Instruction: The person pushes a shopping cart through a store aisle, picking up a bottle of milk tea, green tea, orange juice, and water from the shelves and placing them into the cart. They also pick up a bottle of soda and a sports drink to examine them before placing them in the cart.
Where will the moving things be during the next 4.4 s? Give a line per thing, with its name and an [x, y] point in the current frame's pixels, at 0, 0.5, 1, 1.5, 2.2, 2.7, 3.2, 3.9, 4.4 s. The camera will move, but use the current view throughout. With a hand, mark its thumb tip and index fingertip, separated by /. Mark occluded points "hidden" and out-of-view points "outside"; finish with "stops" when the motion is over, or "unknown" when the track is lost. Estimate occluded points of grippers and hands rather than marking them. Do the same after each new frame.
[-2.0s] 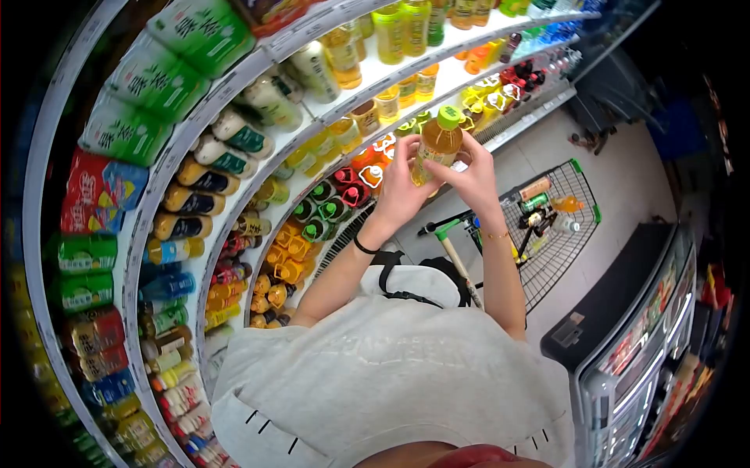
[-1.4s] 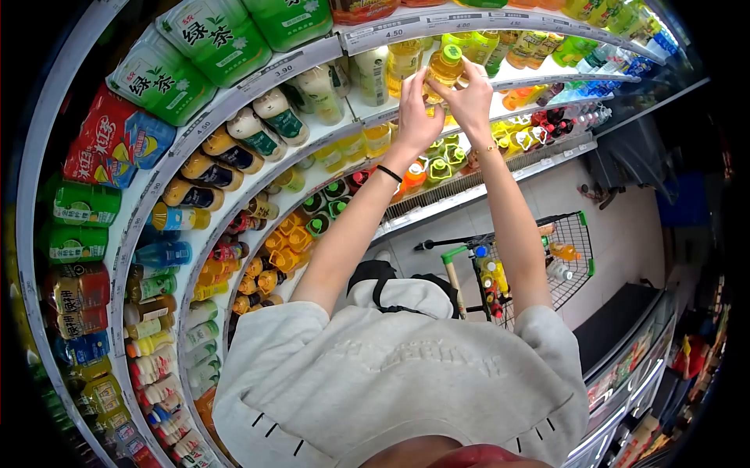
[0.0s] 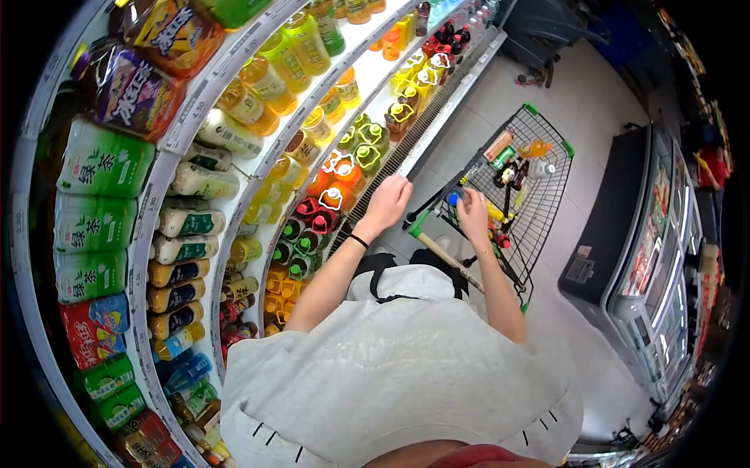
wire shopping cart with green trim: [512, 193] [508, 195] [511, 185] [518, 170] [527, 144] [533, 143] stops
left hand: [410, 186]/[404, 190] [435, 261]/[436, 247] [446, 244]/[442, 239] [462, 214]/[458, 212] [471, 185]/[468, 183] [476, 170]/[472, 168] [480, 167]/[475, 164] stops
right hand: [460, 200]/[466, 190] [501, 284]/[497, 290] [512, 273]/[508, 283] [526, 248]/[522, 259] [534, 222]/[530, 233] [538, 210]/[533, 221] stops

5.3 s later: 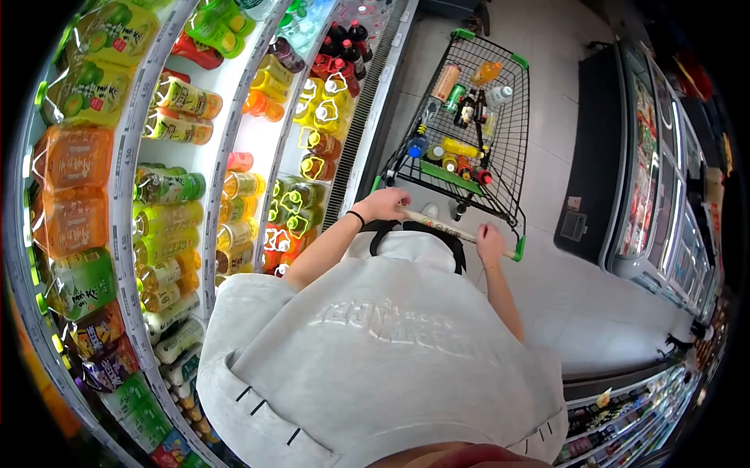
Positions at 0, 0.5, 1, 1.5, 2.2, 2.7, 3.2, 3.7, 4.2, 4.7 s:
large green tea bottle with pale label: [243, 185] [243, 185] [243, 185] [250, 189] [261, 166] [404, 131] [498, 169] [497, 164] [475, 158] [475, 162]
left hand: [405, 214]/[406, 204] [311, 174]/[319, 169] [251, 204]/[266, 186] [245, 197]/[258, 175] [261, 181]/[277, 164] [357, 164]/[384, 145] [476, 233]/[461, 181] [455, 201]/[474, 184] [468, 220]/[444, 169] [432, 204]/[469, 198]
right hand: [482, 226]/[483, 230] [391, 165]/[392, 155] [246, 180]/[240, 166] [241, 191]/[243, 187] [253, 162]/[254, 145] [438, 86]/[433, 76] [542, 120]/[521, 106] [542, 108]/[521, 101] [523, 99]/[502, 94] [522, 99]/[496, 89]

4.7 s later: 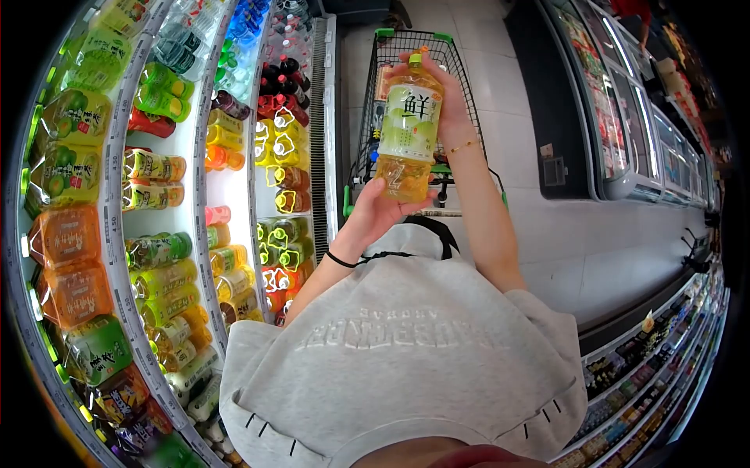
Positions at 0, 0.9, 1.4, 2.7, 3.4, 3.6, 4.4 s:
large green tea bottle with pale label: [410, 128] [400, 127] [392, 132] [405, 123] [381, 128] [382, 121] [373, 139]
left hand: [381, 175]/[419, 163] [376, 181]/[407, 158] [411, 197]/[366, 151] [395, 195]/[376, 143] [398, 162]/[354, 123] [396, 170]/[349, 127] [386, 197]/[346, 154]
right hand: [427, 57]/[403, 59] [415, 59]/[392, 62] [401, 59]/[377, 63] [427, 38]/[390, 37] [368, 106]/[357, 92] [381, 72]/[367, 66] [375, 81]/[363, 86]

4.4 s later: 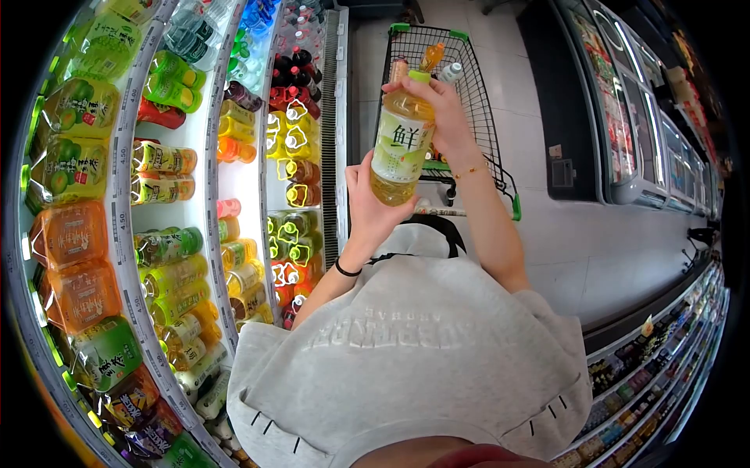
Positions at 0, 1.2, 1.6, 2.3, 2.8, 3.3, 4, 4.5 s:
wire shopping cart with green trim: [436, 119] [436, 119] [436, 119] [436, 119] [436, 119] [421, 110] [423, 106] [433, 83]
large green tea bottle with pale label: [402, 139] [425, 123] [409, 118] [407, 124] [397, 67] stops
left hand: [411, 198]/[373, 153] [416, 135]/[409, 131] [404, 121]/[401, 120] [403, 125]/[399, 123] [405, 131]/[407, 127] [394, 205]/[384, 212] [391, 200]/[384, 205] [397, 168]/[390, 175]
right hand: [409, 81]/[395, 85] [428, 117]/[436, 112] [410, 120]/[416, 114] [406, 127]/[409, 121] [429, 136]/[431, 127] [458, 189]/[465, 188] [456, 198]/[460, 203] [461, 168]/[465, 174]

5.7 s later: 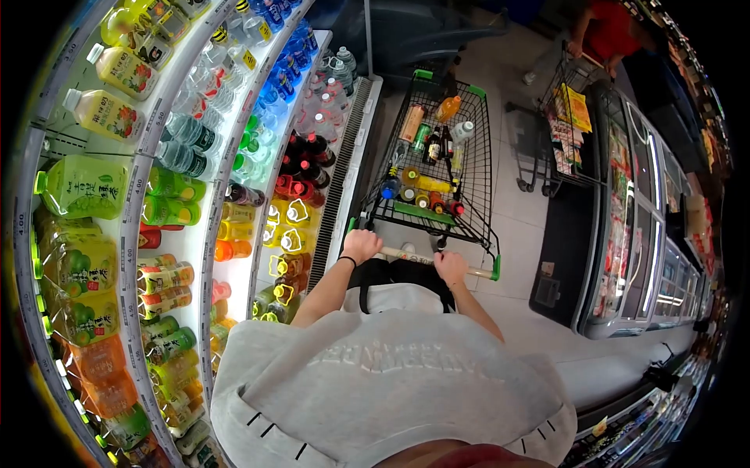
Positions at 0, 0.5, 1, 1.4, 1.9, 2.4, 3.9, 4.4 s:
orange juice bottle with white cap: [233, 249] [233, 249] [233, 249] [233, 249] [233, 249] [234, 252] [256, 246] [273, 233]
left hand: [377, 243]/[370, 247] [380, 240]/[373, 243] [379, 250]/[375, 247] [373, 250]/[373, 247] [231, 303]/[234, 290] [238, 271]/[242, 263] [246, 271]/[240, 268] [312, 320]/[311, 319]
right hand: [440, 255]/[442, 259] [439, 251]/[442, 256] [427, 249]/[437, 258] [429, 252]/[434, 253] [247, 247]/[245, 241] [217, 262]/[221, 251] [256, 220]/[249, 220] [245, 200]/[244, 203]

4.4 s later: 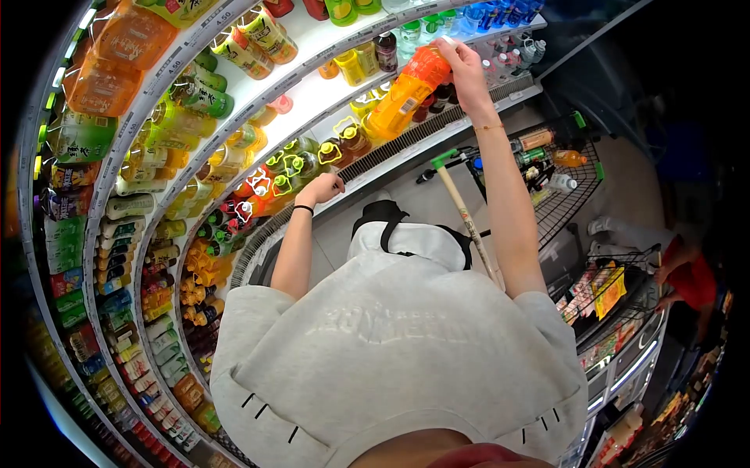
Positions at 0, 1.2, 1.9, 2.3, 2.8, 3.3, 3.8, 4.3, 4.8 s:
orange juice bottle with white cap: [409, 91] [415, 79] [407, 76] [391, 89] [409, 118] [430, 115] [441, 130] [461, 155] [507, 200]
left hand: [342, 192]/[341, 191] [431, 142]/[394, 117] [428, 148]/[391, 120] [415, 153]/[383, 135] [413, 190]/[385, 146] [439, 190]/[408, 155] [451, 193]/[428, 160] [435, 177]/[441, 151] [500, 187]/[507, 185]
right hand: [441, 42]/[430, 45] [452, 3]/[425, 1] [419, 0]/[394, 12] [396, 4]/[370, 11] [431, 70]/[395, 50] [467, 43]/[437, 26] [479, 68]/[461, 69] [503, 140]/[499, 131] [519, 190]/[533, 188]

